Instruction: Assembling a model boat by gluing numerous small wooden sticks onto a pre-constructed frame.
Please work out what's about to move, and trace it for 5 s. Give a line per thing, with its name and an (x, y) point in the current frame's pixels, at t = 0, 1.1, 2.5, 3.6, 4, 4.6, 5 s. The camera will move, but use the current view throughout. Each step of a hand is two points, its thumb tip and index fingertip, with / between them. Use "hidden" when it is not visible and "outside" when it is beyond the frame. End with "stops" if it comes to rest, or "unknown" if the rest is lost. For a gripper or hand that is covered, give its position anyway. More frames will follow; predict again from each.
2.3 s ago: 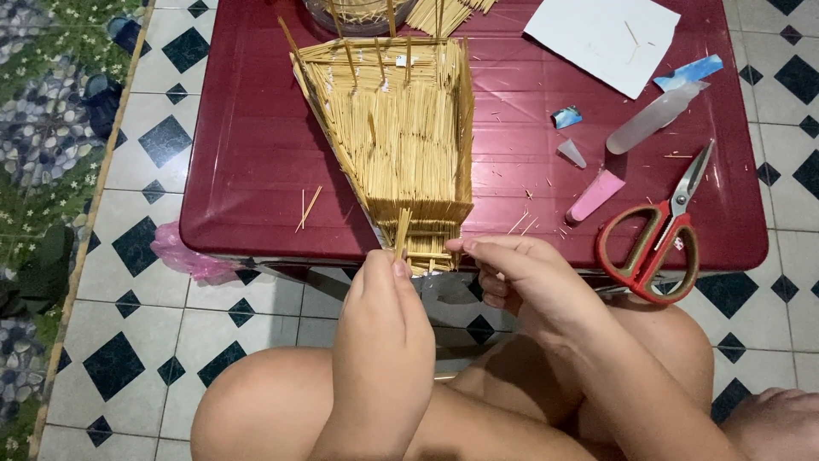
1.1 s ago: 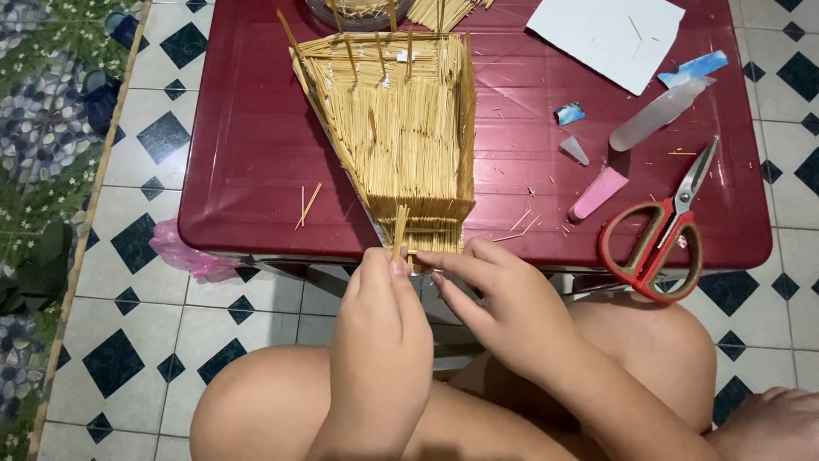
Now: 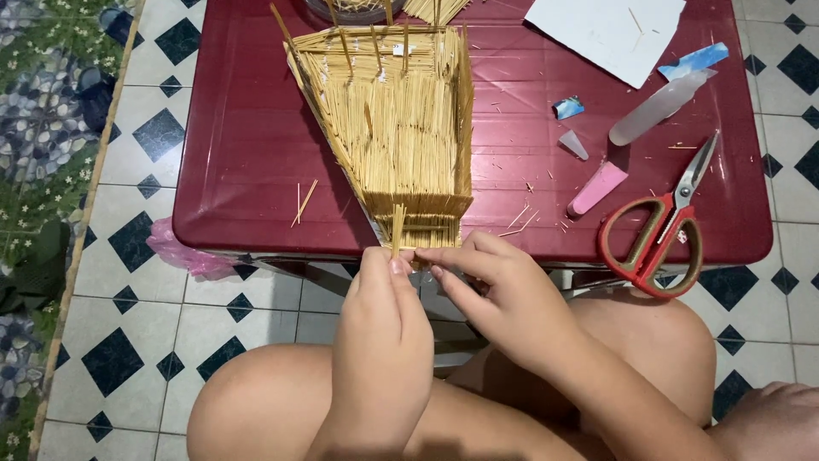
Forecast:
left hand: (400, 271)/(410, 277) (405, 270)/(411, 274) (408, 272)/(413, 275) (388, 267)/(396, 268) (387, 266)/(409, 266) stops
right hand: (444, 280)/(424, 257) (450, 281)/(429, 261) (447, 276)/(427, 254) (448, 278)/(428, 256) (448, 285)/(427, 257) (439, 298)/(427, 252) (438, 299)/(424, 255)

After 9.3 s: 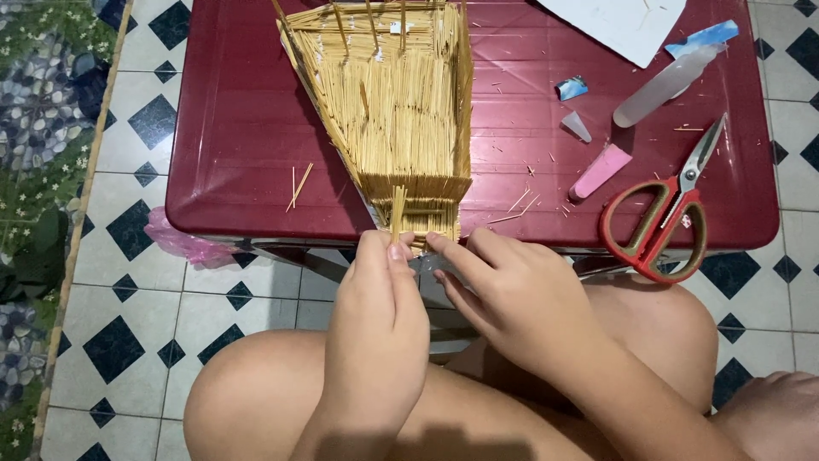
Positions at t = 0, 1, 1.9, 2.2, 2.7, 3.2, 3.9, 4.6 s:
bundle of thin wooden sticks: (397, 214) (402, 213) (396, 210) (396, 209) (392, 209) (356, 201) (479, 240) (376, 212)
translucent plastic glue bottle: (660, 88) (660, 88) (660, 88) (660, 88) (660, 88) (660, 88) (660, 88) (684, 61)
left hand: (398, 254)/(411, 252) (404, 256)/(415, 251) (397, 249)/(410, 255) (395, 248)/(412, 256) (394, 249)/(408, 248) (365, 245)/(387, 235) (463, 277)/(489, 299) (382, 254)/(410, 258)
right hand: (448, 280)/(439, 234) (446, 279)/(438, 231) (440, 259)/(412, 241) (447, 247)/(416, 236) (447, 255)/(417, 243) (481, 231)/(456, 231) (541, 229)/(525, 210) (651, 90)/(666, 86)

